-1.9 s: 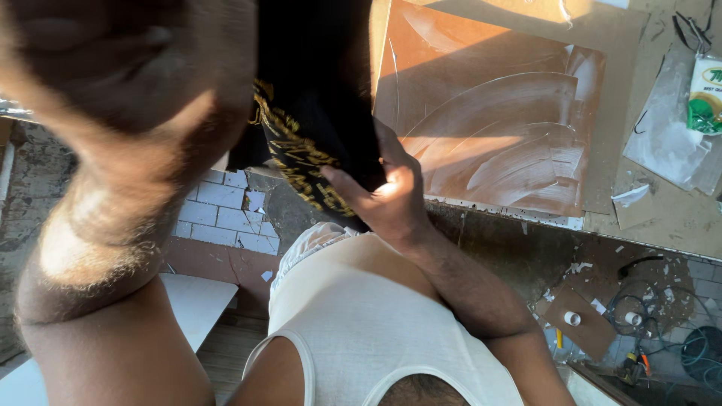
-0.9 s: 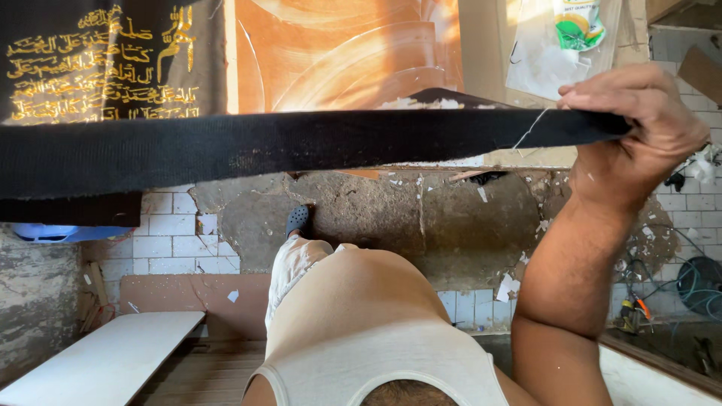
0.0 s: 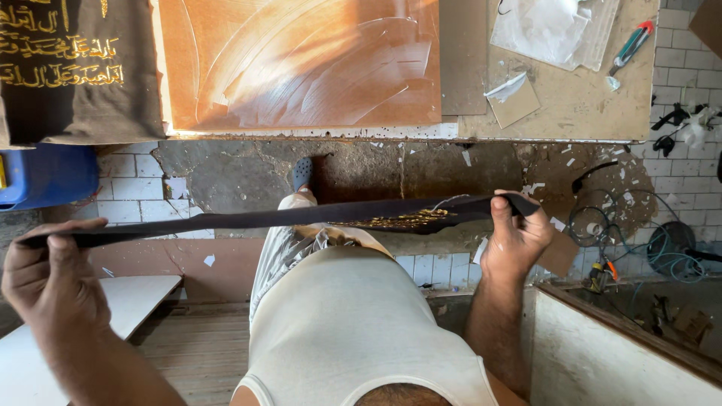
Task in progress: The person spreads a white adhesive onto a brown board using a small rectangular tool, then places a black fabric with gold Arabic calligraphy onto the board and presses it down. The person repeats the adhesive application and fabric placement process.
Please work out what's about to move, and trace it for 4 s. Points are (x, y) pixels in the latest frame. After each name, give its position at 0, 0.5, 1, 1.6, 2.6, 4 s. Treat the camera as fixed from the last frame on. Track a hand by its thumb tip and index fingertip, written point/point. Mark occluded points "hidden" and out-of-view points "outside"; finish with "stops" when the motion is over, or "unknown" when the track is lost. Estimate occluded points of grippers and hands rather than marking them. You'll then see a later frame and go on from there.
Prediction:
black fabric with gold Arabic calligraphy: (293, 218) (288, 92) (289, 37) (290, 26) (293, 36) (289, 19)
left hand: (58, 240)/(65, 238) (57, 34)/(57, 25) outside outside outside outside
right hand: (498, 199)/(506, 194) (508, 48)/(507, 51) outside outside outside outside

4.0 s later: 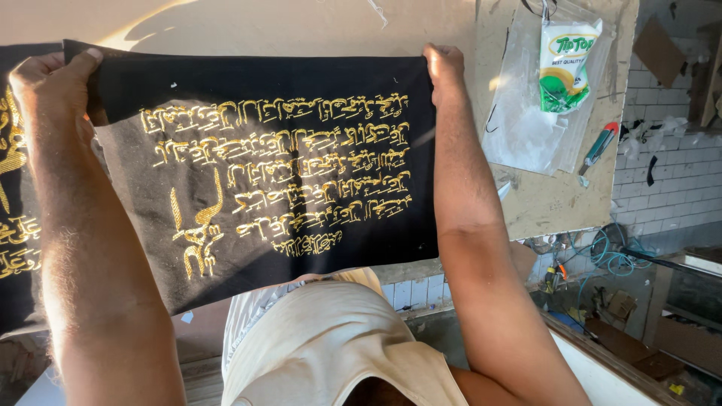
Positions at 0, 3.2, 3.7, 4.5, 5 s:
black fabric with gold Arabic calligraphy: (273, 169) (304, 156) (305, 159) (281, 165) (281, 171)
right hand: (417, 31)/(418, 40) (430, 245)/(431, 245) (434, 240)/(433, 242) (358, 193)/(396, 150) (369, 114)/(424, 66)

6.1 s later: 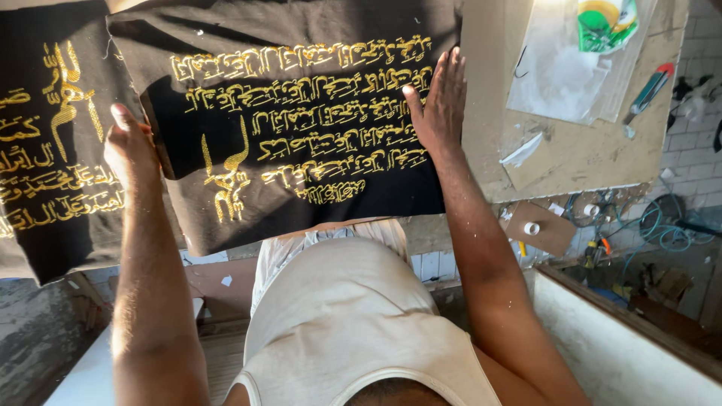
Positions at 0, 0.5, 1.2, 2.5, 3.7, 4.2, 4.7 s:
black fabric with gold Arabic calligraphy: (302, 116) (292, 121) (290, 124) (287, 120) stops
left hand: (109, 96)/(145, 129) (150, 113)/(157, 138) (153, 115)/(158, 139) (126, 49)/(141, 81) (111, 4)/(116, 28) outside/(119, 16) (151, 64)/(121, 67)
right hand: (402, 86)/(449, 48) (397, 88)/(446, 54) (398, 91)/(443, 55) (395, 84)/(436, 45) (164, 186)/(160, 121) (191, 170)/(197, 106) (352, 127)/(379, 73)

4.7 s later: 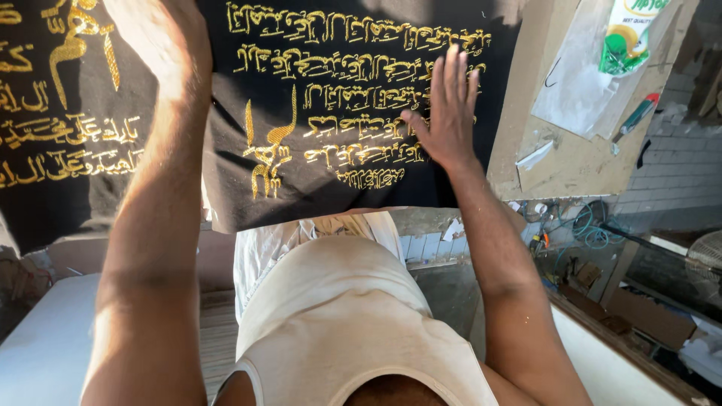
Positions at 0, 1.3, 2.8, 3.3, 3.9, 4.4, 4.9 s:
black fabric with gold Arabic calligraphy: (338, 96) (363, 126) (365, 126) (364, 127) (369, 136) stops
left hand: (195, 5)/(159, 3) (364, 225)/(371, 204) (373, 234)/(380, 224) (384, 228)/(399, 214) (386, 231)/(401, 218) (424, 219)/(441, 203) (427, 220)/(444, 207)
right hand: (405, 115)/(440, 64) (412, 218)/(411, 203) (401, 230)/(395, 219) (418, 225)/(416, 216) (439, 225)/(438, 220) (453, 226)/(453, 218) (475, 218)/(470, 209)

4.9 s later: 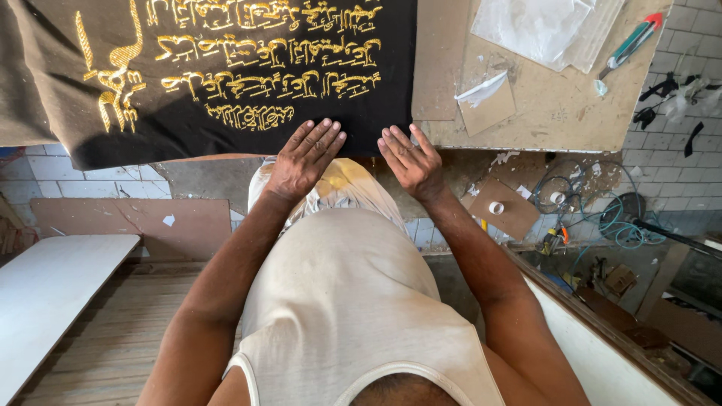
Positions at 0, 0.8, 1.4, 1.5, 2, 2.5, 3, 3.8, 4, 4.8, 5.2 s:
black fabric with gold Arabic calligraphy: (226, 32) (215, 31) (215, 18) (216, 14) (219, 31) (215, 27) (210, 22) (212, 32) (212, 29) (209, 27) (192, 34)
left hand: (326, 152)/(343, 135) (325, 155)/(341, 135) (226, 161)/(222, 141) (221, 162)/(220, 141) (217, 160)/(223, 140) (220, 158)/(224, 144) (223, 159)/(225, 152) (162, 161)/(170, 148) (162, 159)/(171, 148) (71, 140)/(97, 149) (49, 139)/(87, 146)
right hand: (388, 153)/(382, 142) (390, 160)/(397, 154) (307, 157)/(311, 131) (287, 157)/(287, 133) (255, 153)/(247, 137) (254, 154)/(252, 143) (249, 155)/(246, 144) (238, 152)/(231, 140) (240, 152)/(231, 139) (193, 151)/(172, 136) (185, 154)/(169, 136)

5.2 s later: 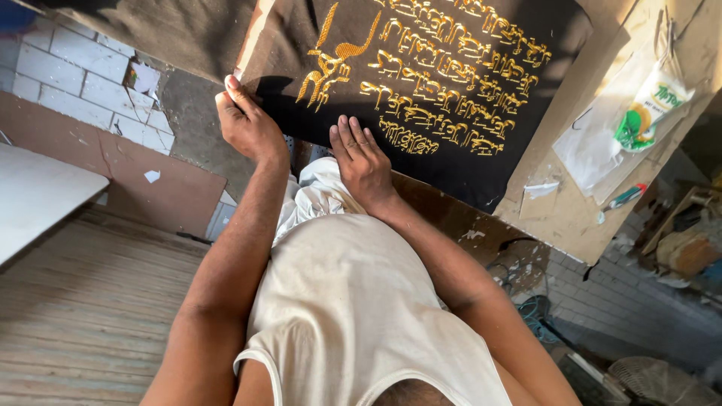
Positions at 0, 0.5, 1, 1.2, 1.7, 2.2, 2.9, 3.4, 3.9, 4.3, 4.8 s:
black fabric with gold Arabic calligraphy: (415, 70) (411, 64) (414, 53) (418, 62) (422, 61) (423, 49) (423, 27) (430, 16) (430, 23) (434, 18) (441, 18)
left hand: (231, 83)/(248, 102) (223, 81)/(249, 93) (222, 78)/(246, 86) (219, 74)/(243, 90) (215, 77)/(236, 93) (347, 48)/(326, 20) outside (484, 49)/outside (485, 55)/outside (483, 56)/outside outside
right hand: (337, 149)/(335, 129) (320, 160)/(330, 126) (329, 19)/outside (275, 149)/(271, 60) (484, 124)/(535, 111) (482, 116)/(537, 105) (513, 34)/(567, 11) outside outside outside outside

